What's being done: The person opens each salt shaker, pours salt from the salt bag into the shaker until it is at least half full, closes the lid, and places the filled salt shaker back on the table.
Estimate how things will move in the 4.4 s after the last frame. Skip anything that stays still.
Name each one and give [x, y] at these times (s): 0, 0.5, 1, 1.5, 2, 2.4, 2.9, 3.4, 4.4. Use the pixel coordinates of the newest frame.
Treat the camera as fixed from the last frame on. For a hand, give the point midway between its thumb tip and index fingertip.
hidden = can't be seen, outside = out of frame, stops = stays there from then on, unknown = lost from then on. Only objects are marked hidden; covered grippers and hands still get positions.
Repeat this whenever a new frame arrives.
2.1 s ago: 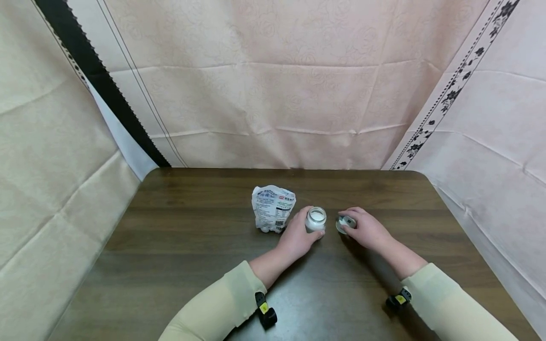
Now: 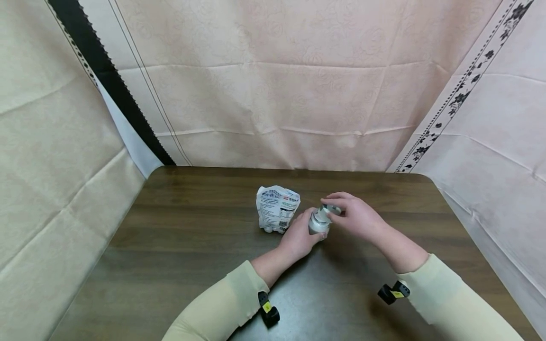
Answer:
right hand: [323, 208] [315, 210] [314, 211] [312, 210] [313, 209] [313, 210] [313, 212] [314, 215] [315, 210]

